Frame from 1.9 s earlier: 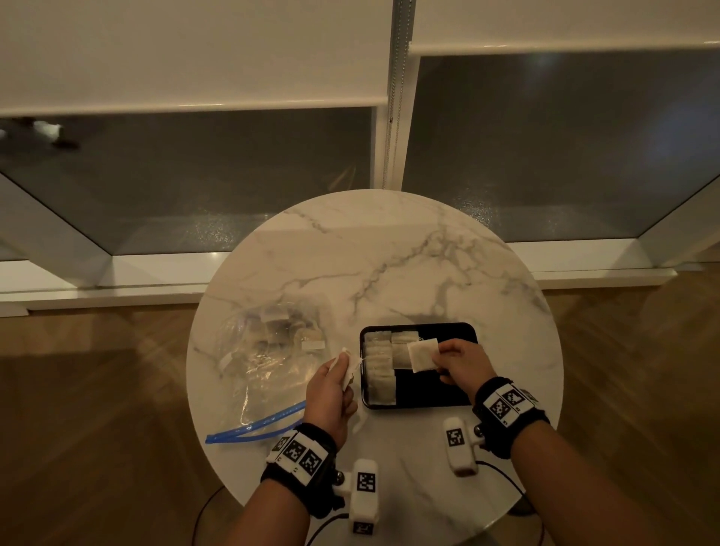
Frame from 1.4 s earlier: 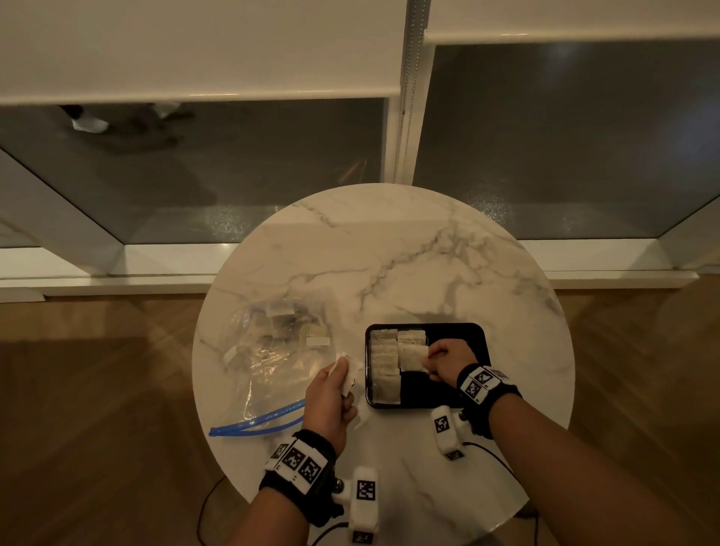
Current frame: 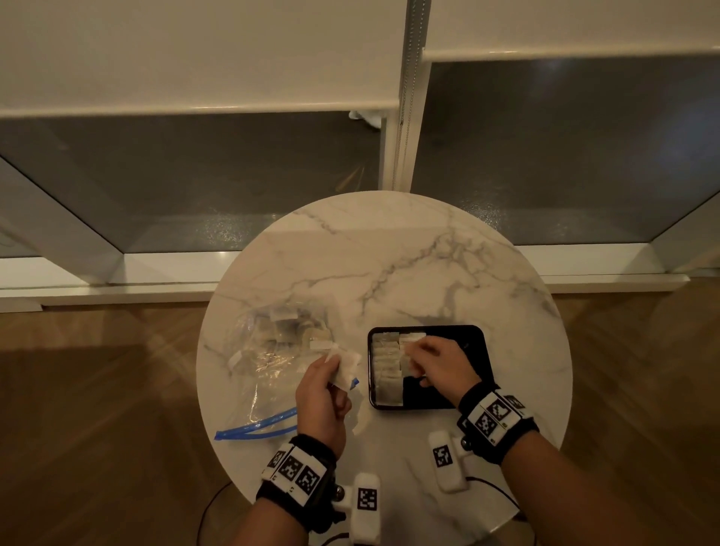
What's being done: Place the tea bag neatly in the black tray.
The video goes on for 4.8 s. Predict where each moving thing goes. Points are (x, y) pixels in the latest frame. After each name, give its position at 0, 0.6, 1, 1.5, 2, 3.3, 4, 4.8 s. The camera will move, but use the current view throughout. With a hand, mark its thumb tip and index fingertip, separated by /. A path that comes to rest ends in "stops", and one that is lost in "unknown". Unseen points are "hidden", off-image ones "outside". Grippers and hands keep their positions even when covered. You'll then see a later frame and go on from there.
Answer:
white tea bag: (345, 367) (396, 366) (390, 361) (409, 349) (430, 363) (415, 370) (417, 371) (412, 375)
left hand: (335, 361)/(339, 366) (386, 369)/(386, 367) (379, 365)/(378, 365) (403, 356)/(403, 356) (366, 374)/(379, 384) (375, 397)/(368, 403) (365, 406)/(363, 413) (244, 436)/(231, 441)
right hand: (407, 347)/(406, 357) (409, 360)/(407, 362) (436, 361)/(432, 363) (416, 358)/(415, 348) (440, 367)/(437, 364) (426, 369)/(429, 364) (426, 355)/(426, 351) (289, 425)/(282, 402)

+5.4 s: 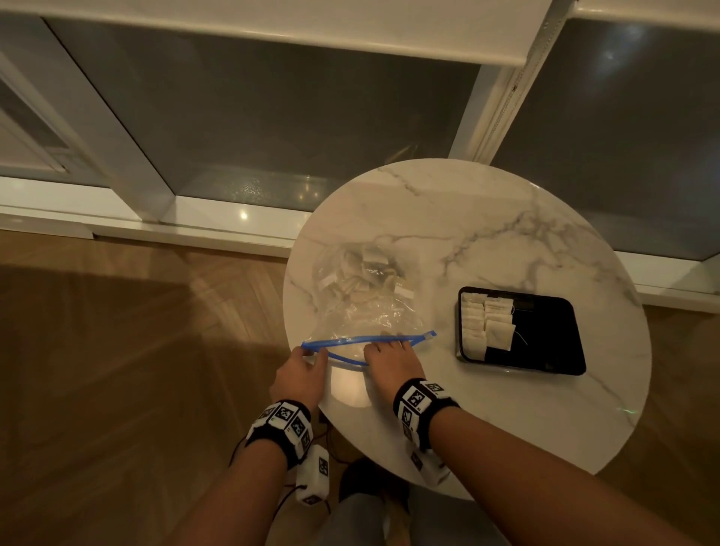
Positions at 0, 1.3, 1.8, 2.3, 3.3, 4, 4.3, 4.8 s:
clear zip bag with blue seal: (366, 304) (386, 322) (386, 317) (382, 316) (380, 307) (385, 300) stops
bunch of white tea bags: hidden hidden hidden hidden hidden (406, 343) (417, 348) (443, 348)
left hand: (324, 348)/(314, 353) (357, 358)/(368, 335) (363, 353)/(379, 332) (362, 360)/(368, 327) (360, 345)/(361, 319) (368, 340)/(358, 304) (378, 348)/(395, 318) (378, 345)/(388, 314)
right hand: (376, 364)/(372, 353) (375, 340)/(385, 358) (374, 329)/(372, 341) (368, 333)/(369, 316) (377, 331)/(377, 329) (412, 336)/(411, 345) (426, 347)/(421, 357) (453, 350)/(443, 358)

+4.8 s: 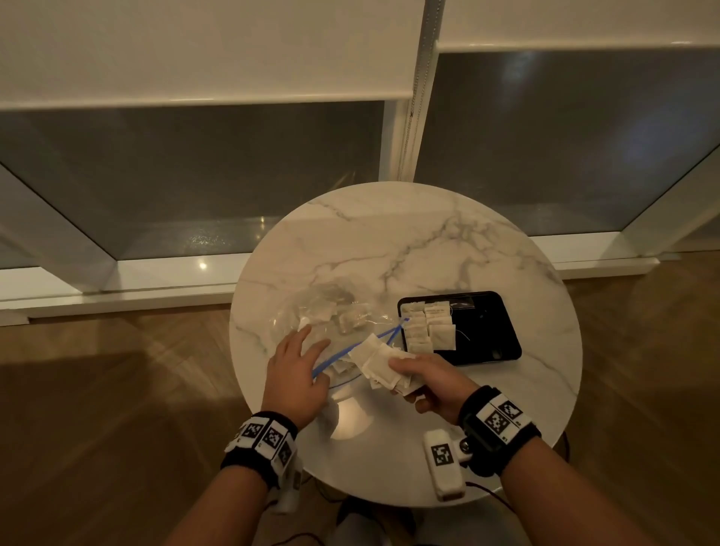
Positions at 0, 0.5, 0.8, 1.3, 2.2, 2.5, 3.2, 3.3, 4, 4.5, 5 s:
bunch of white tea bags: (382, 362) (404, 347) (424, 340) (407, 340) (363, 355) (359, 352) (367, 355) (371, 356) (375, 355) (385, 359) (398, 340)
white tea bag: hidden hidden hidden (456, 338) (472, 322) (465, 333) (449, 338) (447, 339) stops
left hand: (324, 373)/(329, 340) (400, 338)/(398, 337) (426, 338)/(426, 332) (411, 337)/(411, 327) (365, 353)/(366, 345) (362, 352)/(361, 346) (370, 351)/(372, 344) (373, 352)/(373, 344) (377, 351)/(376, 344) (389, 357)/(388, 348) (400, 337)/(401, 325)
right hand: (390, 362)/(385, 372) (412, 343)/(404, 350) (435, 343)/(431, 340) (457, 342)/(446, 316) (480, 318)/(484, 317) (475, 329)/(473, 322) (461, 336)/(461, 332) (461, 337)/(459, 333) (455, 345)/(457, 337) (453, 345)/(453, 331) (451, 321)/(448, 324)

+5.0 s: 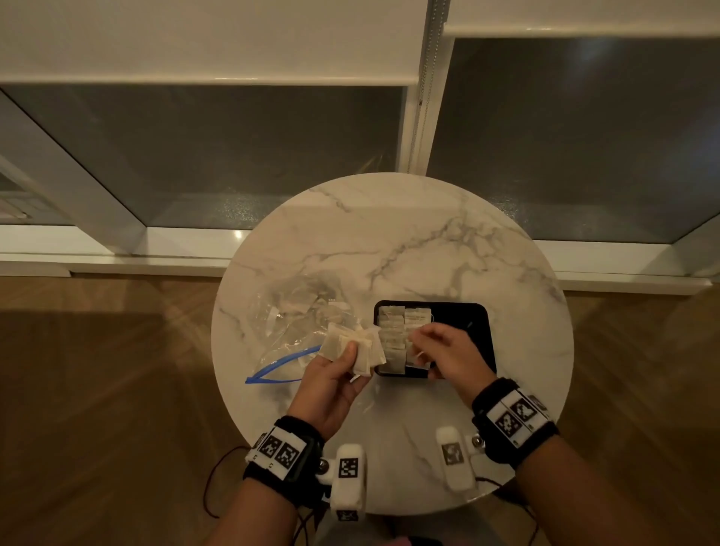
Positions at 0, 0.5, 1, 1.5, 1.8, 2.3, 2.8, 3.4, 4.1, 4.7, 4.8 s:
bunch of white tea bags: (352, 348) (346, 335) (316, 340) (297, 334) (300, 344) (318, 361) (324, 366) (330, 366) (360, 363) (331, 368) (324, 368)
white tea bag: hidden (375, 336) (371, 337) (431, 308) (429, 350) (420, 357) (420, 358) (419, 359) hidden hidden hidden
white tea bag: hidden hidden hidden hidden hidden hidden hidden hidden (384, 354) (356, 362) (352, 360)
left hand: (353, 346)/(360, 332) (350, 336)/(362, 327) (321, 338)/(332, 328) (304, 332)/(316, 325) (308, 342)/(319, 335) (322, 362)/(330, 352) (328, 367)/(335, 356) (334, 366)/(343, 357) (364, 364)/(373, 353) (334, 369)/(346, 358) (327, 369)/(339, 357)
right hand: (413, 334)/(410, 337) (374, 351)/(379, 350) (378, 344)/(383, 348) (440, 316)/(444, 306) (438, 355)/(437, 350) (435, 365)/(432, 364) (432, 365)/(434, 358) (438, 358)/(435, 353) (393, 356)/(393, 357) (369, 370)/(372, 361) (368, 370)/(370, 360)

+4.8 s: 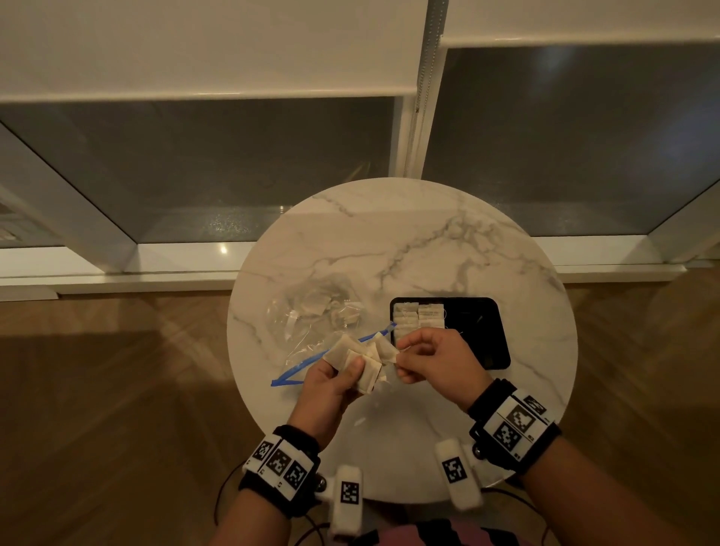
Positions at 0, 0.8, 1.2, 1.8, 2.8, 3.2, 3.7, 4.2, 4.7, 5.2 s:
bunch of white tea bags: (356, 361) (342, 347) (346, 351) (355, 360) (360, 358) (365, 344) (347, 344) (323, 351) (342, 346) (365, 351)
white tea bag: (385, 350) (440, 328) (448, 345) (432, 351) stops
white tea bag: hidden hidden hidden hidden hidden hidden (373, 350) (373, 347) (400, 329) (438, 318)
left hand: (360, 361)/(368, 351) (345, 346)/(352, 344) (351, 349)/(354, 344) (358, 358)/(361, 353) (365, 355)/(370, 350) (367, 341)/(375, 337) (363, 343)/(368, 341) (325, 344)/(343, 342) (343, 339)/(355, 338) (367, 348)/(374, 349)
right hand: (398, 360)/(399, 351) (446, 339)/(448, 329) (454, 341)/(451, 341) (433, 350)/(427, 347) (437, 332)/(436, 331) (399, 328)/(404, 331) (369, 364)/(380, 372) (378, 366)/(389, 366) (413, 337)/(414, 321) (445, 318)/(437, 306)

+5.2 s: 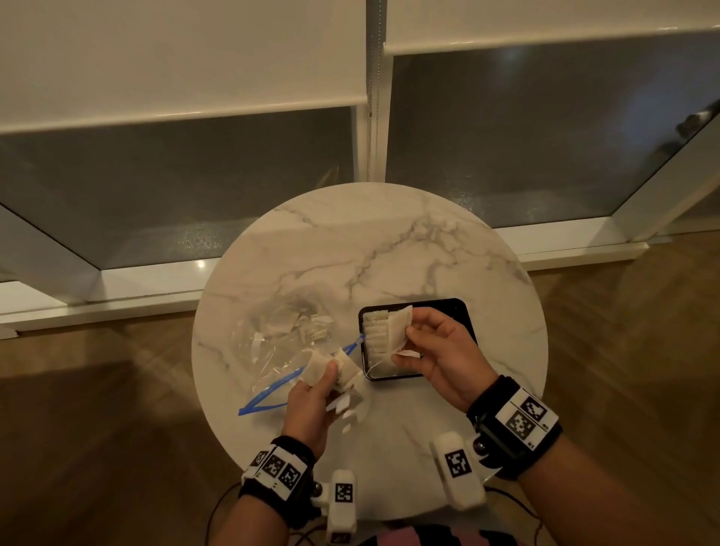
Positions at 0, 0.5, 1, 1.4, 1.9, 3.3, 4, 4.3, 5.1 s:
bunch of white tea bags: (332, 369) (336, 413) (348, 407) (354, 375) (358, 373) (357, 374) (358, 373) (350, 372) (285, 442)
white tea bag: (398, 331) (435, 336) (443, 324) (436, 321) (428, 318) (426, 317) stops
left hand: (333, 366)/(342, 366) (342, 408)/(347, 401) (347, 418)/(358, 409) (376, 361)/(368, 379) (384, 370)/(362, 376) (382, 371)/(355, 376) (383, 374)/(363, 377) (381, 361)/(356, 371) (282, 439)/(289, 430)
right hand: (406, 330)/(397, 319) (439, 319)/(431, 314) (447, 329)/(447, 307) (449, 316)/(438, 314) (444, 308)/(435, 311) (444, 304)/(442, 307) (439, 302)/(437, 302) (444, 297)/(442, 298) (330, 417)/(335, 394)

